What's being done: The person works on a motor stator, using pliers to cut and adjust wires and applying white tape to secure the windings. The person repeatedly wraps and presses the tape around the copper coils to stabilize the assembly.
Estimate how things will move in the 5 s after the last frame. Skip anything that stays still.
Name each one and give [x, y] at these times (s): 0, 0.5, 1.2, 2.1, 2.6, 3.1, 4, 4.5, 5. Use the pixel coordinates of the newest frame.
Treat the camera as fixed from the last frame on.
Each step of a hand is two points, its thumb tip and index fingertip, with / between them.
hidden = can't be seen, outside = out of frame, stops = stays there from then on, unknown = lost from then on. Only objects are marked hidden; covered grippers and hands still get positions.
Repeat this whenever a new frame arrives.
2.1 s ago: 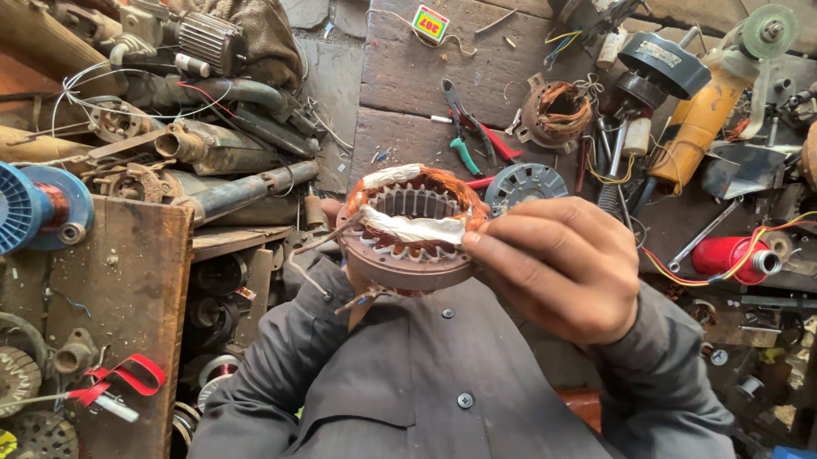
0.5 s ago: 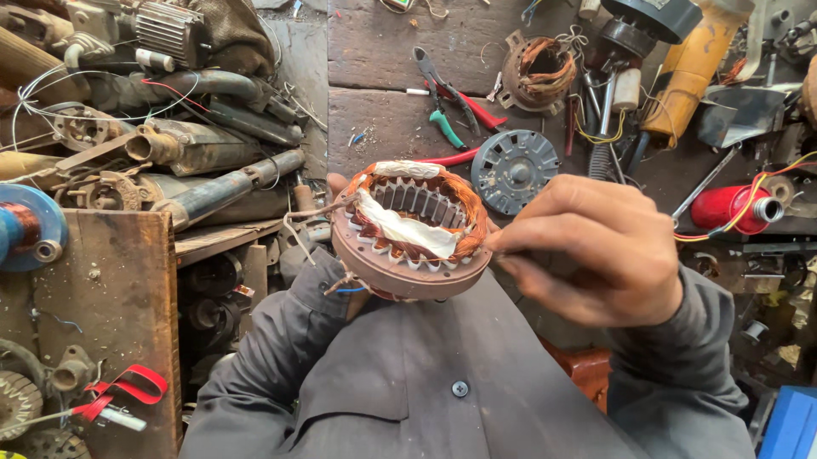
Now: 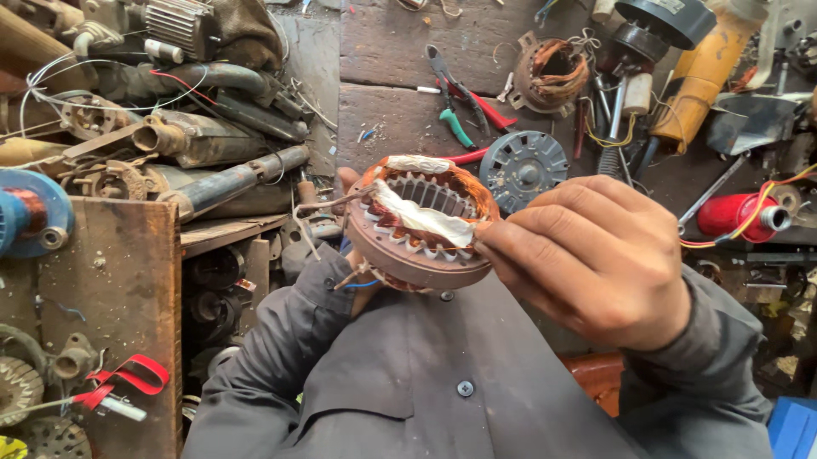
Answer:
motor stator with copper windings and white tape: [423, 226] [424, 232] [436, 232] [444, 239] [444, 231] [463, 222] [528, 245] [538, 237] [530, 234]
left hand: [340, 186]/[428, 167] [358, 188]/[439, 173] [391, 186]/[458, 179] [423, 188]/[475, 186] [425, 181]/[468, 177] [437, 171]/[469, 168] [467, 322]/[504, 289] [492, 292]/[519, 242] [487, 267]/[494, 250]
right hand: [491, 241]/[494, 221] [491, 240]/[487, 221] [497, 252]/[484, 228] [484, 223]/[475, 210] [528, 214]/[485, 214] [616, 204]/[506, 227] [705, 265]/[561, 247] [651, 262]/[545, 246] [632, 261]/[543, 252]

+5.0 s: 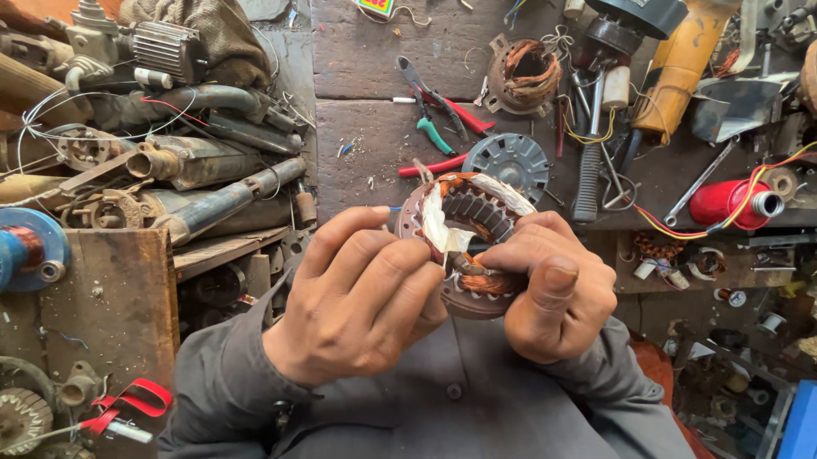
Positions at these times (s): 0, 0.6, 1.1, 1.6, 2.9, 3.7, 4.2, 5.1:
motor stator with copper windings and white tape: [468, 242] [466, 218] [459, 221] [466, 224] [462, 216] [459, 200] [424, 214] [396, 214]
left hand: [430, 277]/[432, 261] [434, 258]/[416, 217] [409, 218]/[397, 216] [415, 188]/[402, 182] [419, 255]/[404, 249] [382, 298]/[338, 279] [406, 292]/[403, 164] [303, 240]/[427, 165]
right hand: [559, 265]/[491, 258] [483, 263]/[464, 249] [480, 279]/[460, 254] [496, 281]/[473, 257] [473, 265]/[463, 249] [518, 218]/[484, 222] [526, 212]/[463, 216] [437, 379]/[445, 334]

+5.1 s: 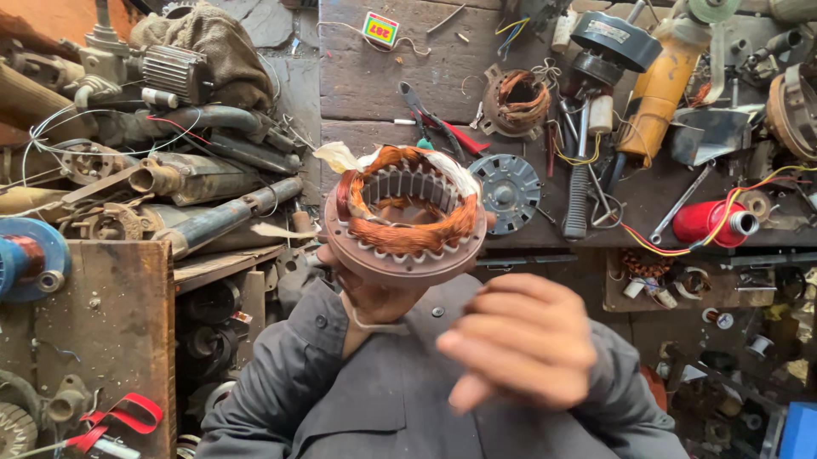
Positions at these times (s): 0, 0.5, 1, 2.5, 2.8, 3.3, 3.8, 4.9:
motor stator with copper windings and white tape: [406, 217] [420, 225] [431, 229] [420, 243] [438, 231] [436, 239] [434, 240] [427, 245]
left hand: [318, 240]/[434, 172] [330, 239]/[433, 179] [347, 261]/[437, 211] [416, 231]/[480, 239] [382, 201]/[426, 185] [394, 306]/[426, 206] [407, 308]/[419, 207] [398, 319]/[427, 227]
right hand: [449, 374]/[458, 328] [481, 258]/[481, 242] [480, 266]/[489, 252] [488, 286]/[475, 249] [513, 261]/[498, 232] [502, 313]/[490, 233] [469, 264]/[473, 255] [489, 287]/[503, 274]

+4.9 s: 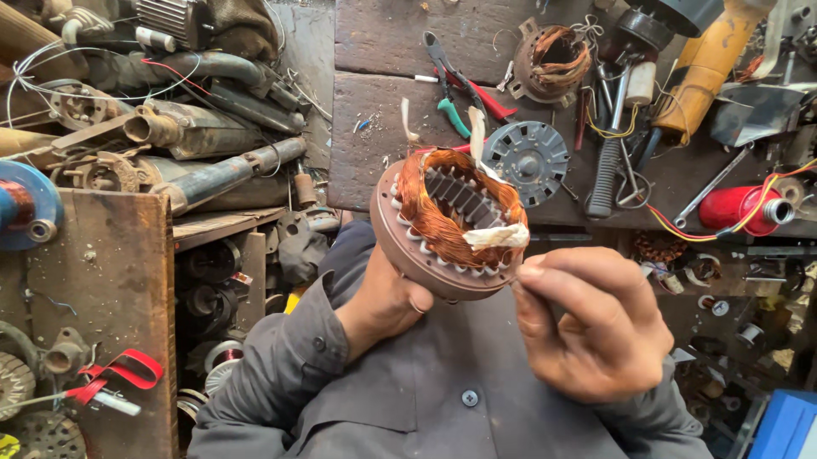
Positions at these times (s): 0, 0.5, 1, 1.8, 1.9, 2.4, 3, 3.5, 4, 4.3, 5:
motor stator with copper windings and white tape: [448, 223] [449, 220] [444, 211] [438, 208] [436, 206] [434, 210] [462, 203] [490, 210] [487, 211] [481, 208] [466, 202]
left hand: [415, 300]/[446, 202] [452, 318]/[434, 196] [458, 308]/[407, 176] [486, 290]/[357, 168] [487, 284]/[354, 171] [481, 288]/[351, 169] [492, 288]/[416, 160] [466, 269]/[468, 186] [457, 267]/[473, 195] [455, 267]/[465, 187] [495, 291]/[413, 151]
right hand: [518, 274]/[538, 262] [517, 257]/[523, 253] [505, 261]/[517, 250] [490, 260]/[490, 242] [492, 247]/[493, 233] [498, 264]/[509, 250] [534, 249]/[541, 238] [609, 259]/[624, 249] [569, 253]/[571, 242] [551, 274]/[558, 267] [525, 281]/[525, 266]

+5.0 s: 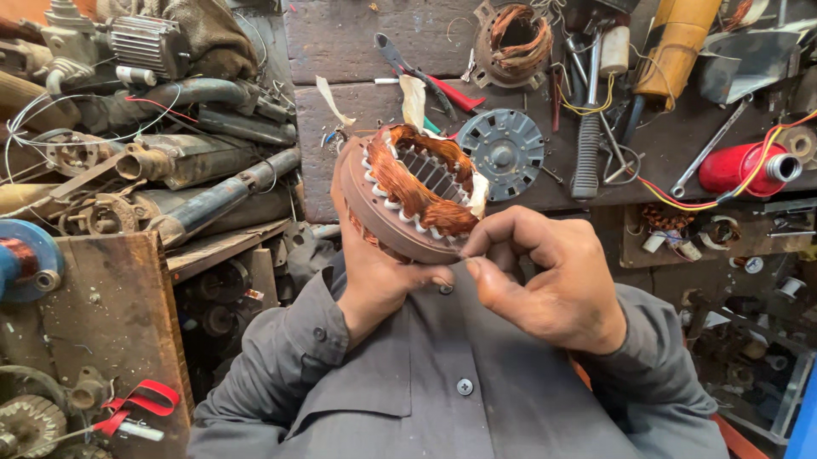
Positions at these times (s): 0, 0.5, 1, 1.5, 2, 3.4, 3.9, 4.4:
motor stator with copper windings and white tape: [410, 195] [409, 201] [410, 199] [404, 208] [434, 205] [406, 236] [319, 254] [348, 273]
left hand: [444, 283]/[356, 150] [387, 279]/[390, 171] [336, 249]/[407, 175] [291, 228]/[422, 173] [326, 235]/[457, 172] [393, 228]/[482, 210] [314, 207]/[422, 209] [308, 208]/[441, 251]
right hand: [478, 269]/[476, 254] [502, 241]/[502, 235] [512, 234]/[522, 218] [493, 245]/[518, 218] [538, 237]/[555, 220] unknown

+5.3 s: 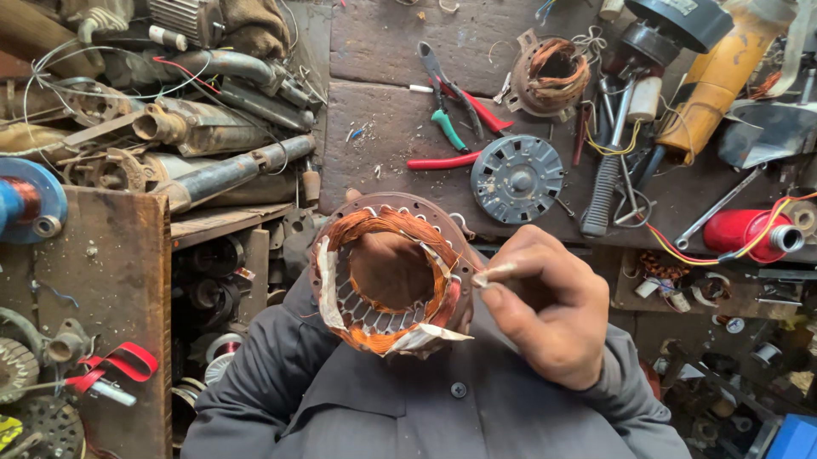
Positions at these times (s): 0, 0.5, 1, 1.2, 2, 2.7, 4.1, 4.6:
motor stator with copper windings and white tape: [393, 273] [392, 271] [400, 262] hidden hidden hidden hidden [413, 230]
left hand: [354, 195]/[456, 260] [343, 192]/[456, 249] [347, 185]/[476, 248] unknown
right hand: [489, 294]/[488, 275] [507, 282]/[518, 265] [450, 332]/[467, 300] [464, 351]/[468, 334] [502, 393]/[535, 381] [533, 409]/[569, 386] [507, 335]/[514, 333] [518, 241]/[528, 209]

